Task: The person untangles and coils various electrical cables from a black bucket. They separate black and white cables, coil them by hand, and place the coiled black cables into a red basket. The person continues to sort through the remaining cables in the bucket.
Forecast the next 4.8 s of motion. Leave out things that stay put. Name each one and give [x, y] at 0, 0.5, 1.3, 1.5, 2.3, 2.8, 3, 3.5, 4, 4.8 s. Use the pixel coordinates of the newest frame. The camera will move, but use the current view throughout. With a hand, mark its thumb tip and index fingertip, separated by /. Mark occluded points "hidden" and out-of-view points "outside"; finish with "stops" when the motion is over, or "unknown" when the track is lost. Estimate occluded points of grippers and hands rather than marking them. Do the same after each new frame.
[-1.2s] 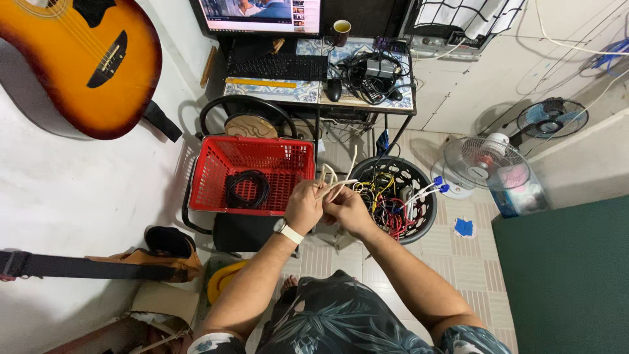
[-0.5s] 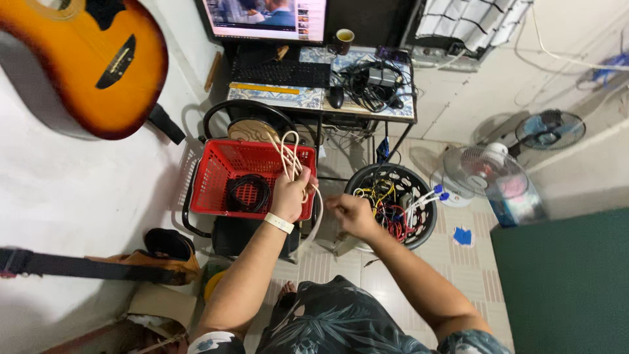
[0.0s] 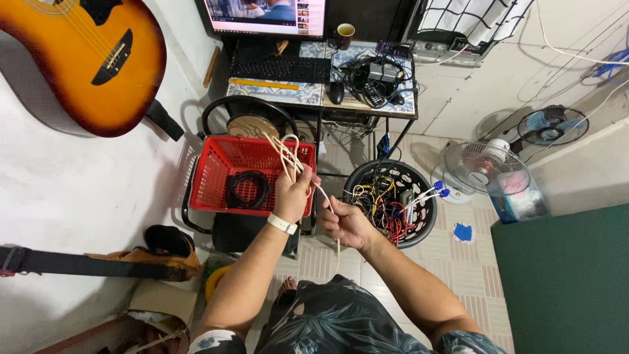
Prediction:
off-white cable: [293, 167] [299, 163] [327, 185] [336, 187] [350, 183] [351, 182] [350, 184] [349, 186] [348, 183] [348, 210]
left hand: [309, 170]/[311, 171] [309, 173]/[316, 169] [331, 202]/[325, 209] [343, 206]/[335, 214] [341, 199]/[352, 177] [351, 190]/[344, 195] [349, 195]/[341, 201] [352, 191]/[347, 202] [344, 192]/[338, 205] [347, 211]/[339, 228]
right hand: [334, 200]/[326, 207] [333, 199]/[331, 210] [332, 173]/[327, 165] [342, 165]/[342, 162] [382, 125]/[369, 147] [367, 135]/[362, 151] [358, 143]/[362, 158] [352, 147]/[355, 153] [343, 167]/[358, 157] [355, 205]/[355, 200]

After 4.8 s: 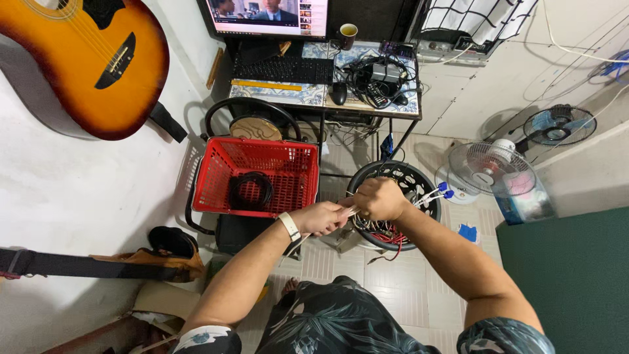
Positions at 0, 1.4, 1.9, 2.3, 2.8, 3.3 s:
off-white cable: [350, 208] [348, 192] [364, 159] [353, 203] [350, 196] [345, 198]
left hand: [349, 209]/[341, 227] [325, 187]/[325, 189] [354, 205]/[354, 206] [350, 204]/[339, 203] [343, 215]/[330, 220] [350, 201]/[352, 184]
right hand: [357, 204]/[357, 199] [361, 200]/[359, 202] [371, 168]/[373, 170] [362, 214]/[363, 209] [363, 202]/[359, 195] [357, 207]/[354, 194]

